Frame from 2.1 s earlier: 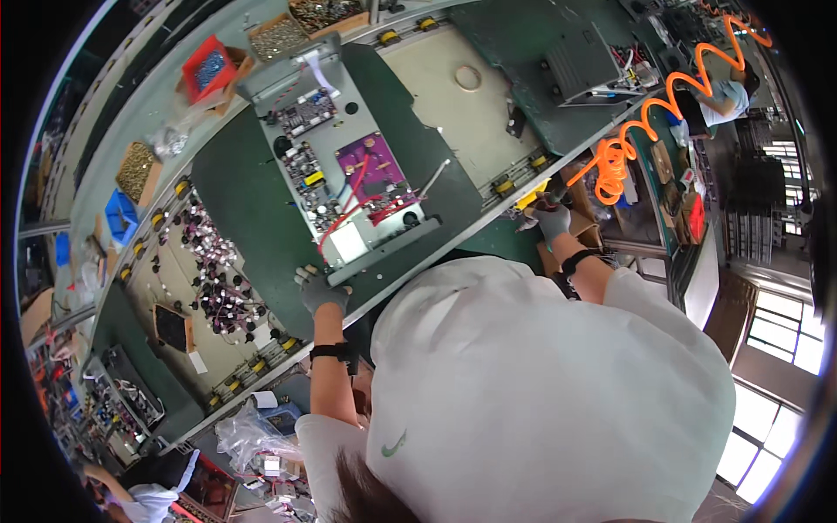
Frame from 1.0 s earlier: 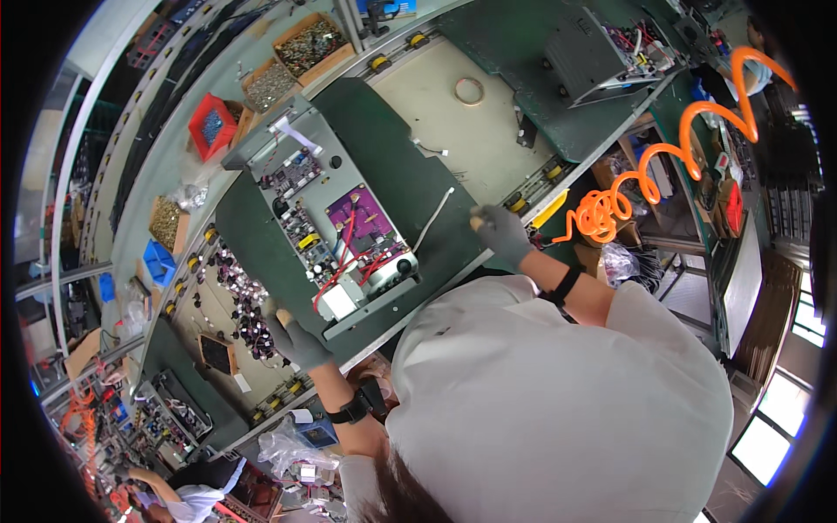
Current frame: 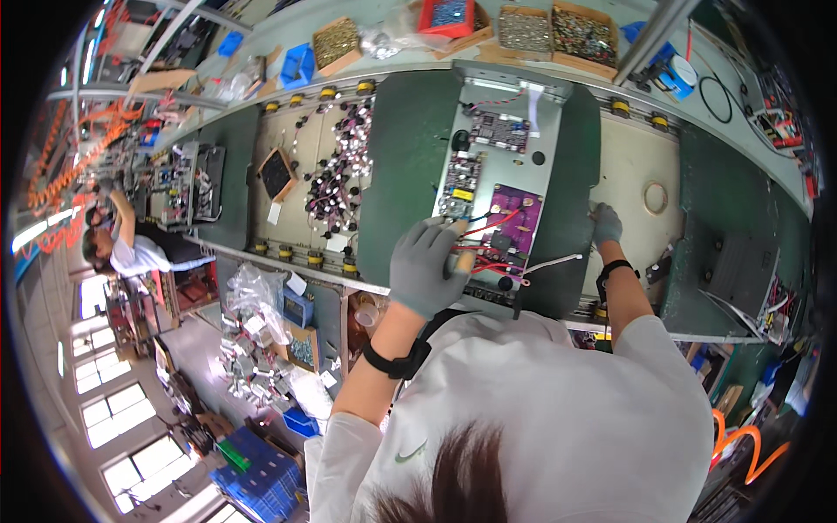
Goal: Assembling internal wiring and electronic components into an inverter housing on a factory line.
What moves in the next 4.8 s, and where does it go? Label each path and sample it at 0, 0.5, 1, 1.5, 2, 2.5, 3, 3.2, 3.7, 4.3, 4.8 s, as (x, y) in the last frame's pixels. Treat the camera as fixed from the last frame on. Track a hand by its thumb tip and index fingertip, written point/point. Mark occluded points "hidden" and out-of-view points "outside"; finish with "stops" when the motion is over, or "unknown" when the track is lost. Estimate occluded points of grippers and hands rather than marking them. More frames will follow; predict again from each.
black round component with wire lead and white plug: hidden hidden (341, 210) (346, 168) (405, 182) (462, 160) (531, 105) (530, 107) (530, 101) (538, 101) (542, 98)
short cable with white connectors: (592, 213) (601, 168) (544, 183) (470, 204) (439, 229) hidden hidden hidden hidden hidden hidden
left hand: (465, 253)/(461, 225) (450, 276)/(460, 254) (361, 213)/(354, 210) (353, 187)/(363, 181) (418, 216)/(427, 204) (451, 209)/(449, 184) (473, 269)/(481, 247) stops
right hand: (593, 212)/(598, 208) (599, 200)/(600, 182) (474, 250)/(480, 240) (483, 232)/(483, 205) (434, 242)/(442, 209) (490, 175)/(491, 161) (537, 116)/(539, 104) (537, 119)/(537, 108) (539, 126)/(532, 117) (552, 130)/(551, 118) (548, 133)/(560, 125)

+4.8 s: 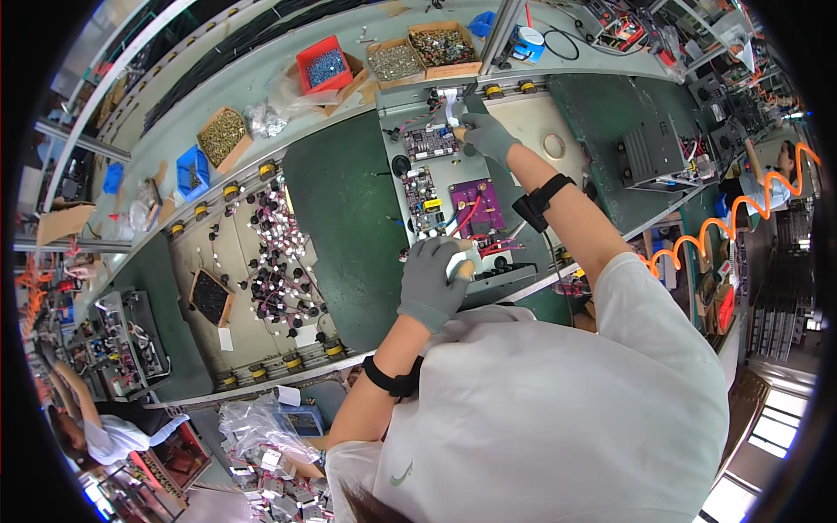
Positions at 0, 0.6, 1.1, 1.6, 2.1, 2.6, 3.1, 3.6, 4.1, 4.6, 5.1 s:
short cable with white connectors: hidden hidden hidden hidden hidden hidden hidden (482, 147) (499, 197) (518, 260) (491, 225)
left hand: (468, 265)/(467, 247) (466, 266)/(466, 246) (469, 264)/(468, 246) (467, 248)/(456, 222) (430, 154)/(418, 123) (432, 153)/(427, 122) (431, 153)/(427, 122) (401, 194)/(380, 175) (420, 273)/(420, 272) (471, 270)/(473, 269) (474, 282)/(466, 253)
right hand: (457, 134)/(460, 124) (447, 127)/(450, 117) (445, 126)/(445, 120) (458, 117)/(459, 125) (439, 123)/(449, 133) (431, 123)/(445, 136) (433, 121)/(443, 131) (483, 157)/(483, 160) (466, 289)/(462, 278) (513, 251)/(517, 250) (488, 265)/(494, 254)

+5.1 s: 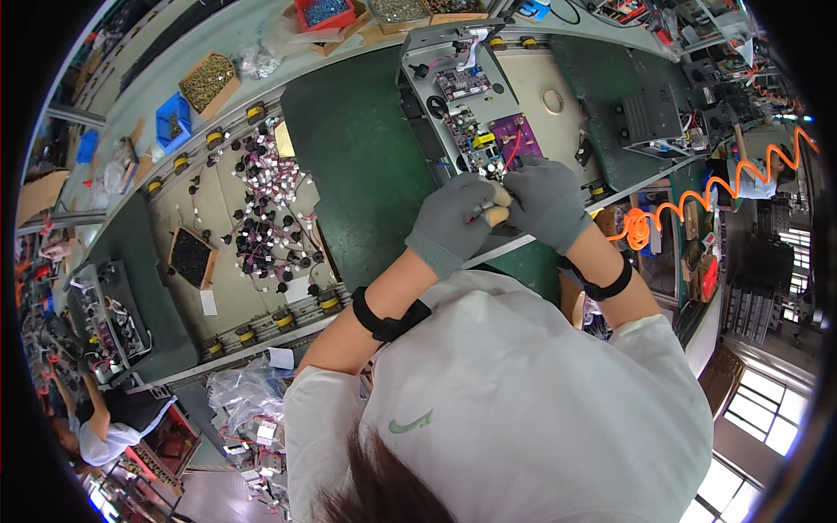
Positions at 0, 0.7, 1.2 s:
short cable with white connectors: (508, 162) (470, 118) (468, 109)
left hand: (501, 214)/(493, 183) (426, 179)/(431, 174) (450, 214)/(446, 199)
right hand: (509, 200)/(514, 189) (488, 119)/(475, 109) (490, 106)/(477, 102)

